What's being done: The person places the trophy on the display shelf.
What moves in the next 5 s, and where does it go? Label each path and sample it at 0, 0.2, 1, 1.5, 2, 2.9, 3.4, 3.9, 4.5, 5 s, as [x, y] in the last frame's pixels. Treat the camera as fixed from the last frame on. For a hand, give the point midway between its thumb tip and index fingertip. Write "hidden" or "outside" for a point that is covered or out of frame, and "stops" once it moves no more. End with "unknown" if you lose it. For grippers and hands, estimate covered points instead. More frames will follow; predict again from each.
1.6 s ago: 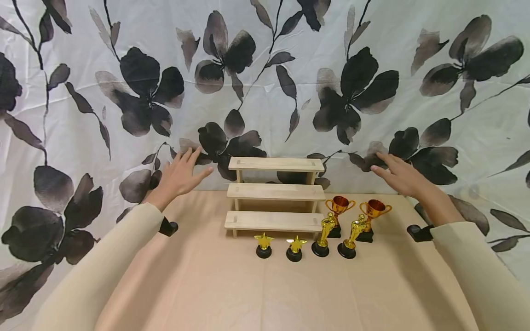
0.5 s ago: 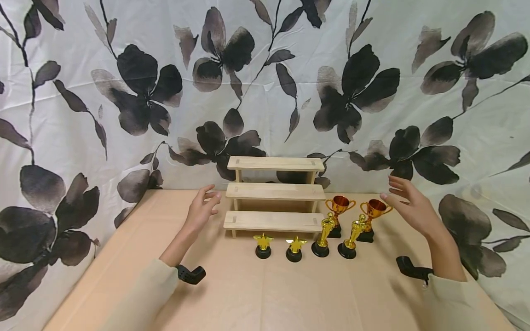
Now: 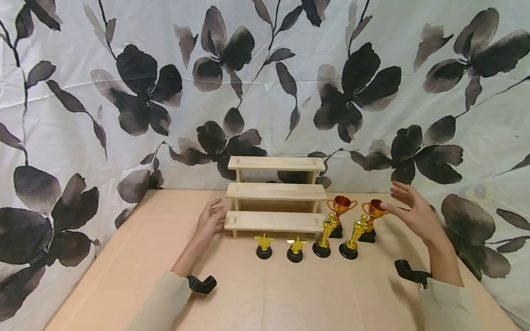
orange-gold cup trophy with black base: [372, 219] [372, 219] [373, 219] [373, 219] [373, 219] [375, 219] [378, 215] [382, 209] [383, 205] [383, 202]
left hand: [229, 203] [233, 206] [239, 215] [239, 218] stops
right hand: [396, 191] [397, 192] [385, 209] [379, 215] [377, 216] [378, 215] [380, 212] [385, 206] [386, 202] [385, 198]

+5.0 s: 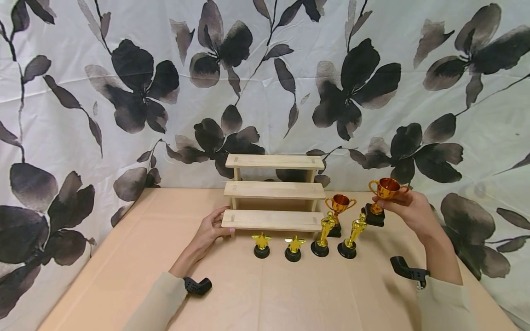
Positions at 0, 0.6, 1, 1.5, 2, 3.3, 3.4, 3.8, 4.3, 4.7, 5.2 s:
orange-gold cup trophy with black base: [382, 200] [385, 194] [388, 183] [381, 169] [364, 158] [317, 139] [314, 140] [305, 141] [295, 137] [287, 134] [276, 132]
right hand: [385, 197] [387, 193] [392, 182] [385, 168] [369, 155] [322, 135] [319, 135] [310, 136] [299, 132] [291, 129] [281, 128]

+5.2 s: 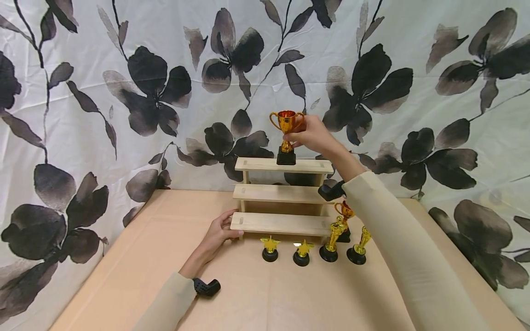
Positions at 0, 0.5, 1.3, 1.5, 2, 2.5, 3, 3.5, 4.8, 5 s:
orange-gold cup trophy with black base: [287, 137] [280, 138] [271, 141] [269, 141] [265, 145] stops
right hand: [291, 133] [286, 134] [278, 136] [275, 137] [271, 140] stops

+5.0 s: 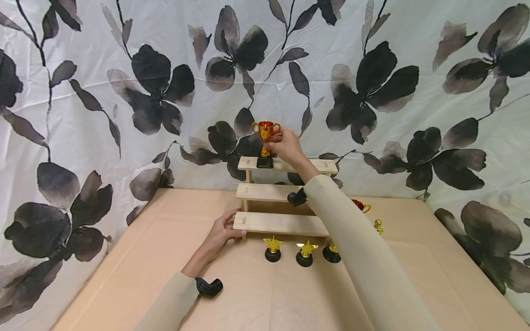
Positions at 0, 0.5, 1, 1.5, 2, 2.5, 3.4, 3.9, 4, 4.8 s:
orange-gold cup trophy with black base: [358, 206] [358, 206] [358, 206] [358, 206] [358, 206] [358, 206] [358, 206] [358, 206] [358, 206] [351, 218]
right hand: [273, 140] [274, 140] [290, 136] [315, 140] [339, 152] [364, 166] [378, 190] [374, 198] [373, 199] [364, 211]

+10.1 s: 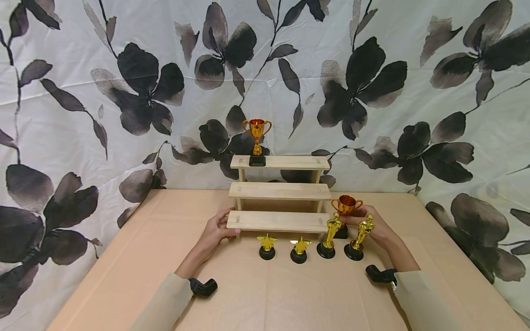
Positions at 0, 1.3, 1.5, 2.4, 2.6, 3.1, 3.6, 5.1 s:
orange-gold cup trophy with black base: [344, 215] [345, 214] [345, 214] [348, 213] [349, 211] [353, 209] [354, 207] [358, 201]
right hand: [346, 212] [347, 211] [347, 212] [349, 210] [351, 209] [355, 206] [357, 204] [361, 199]

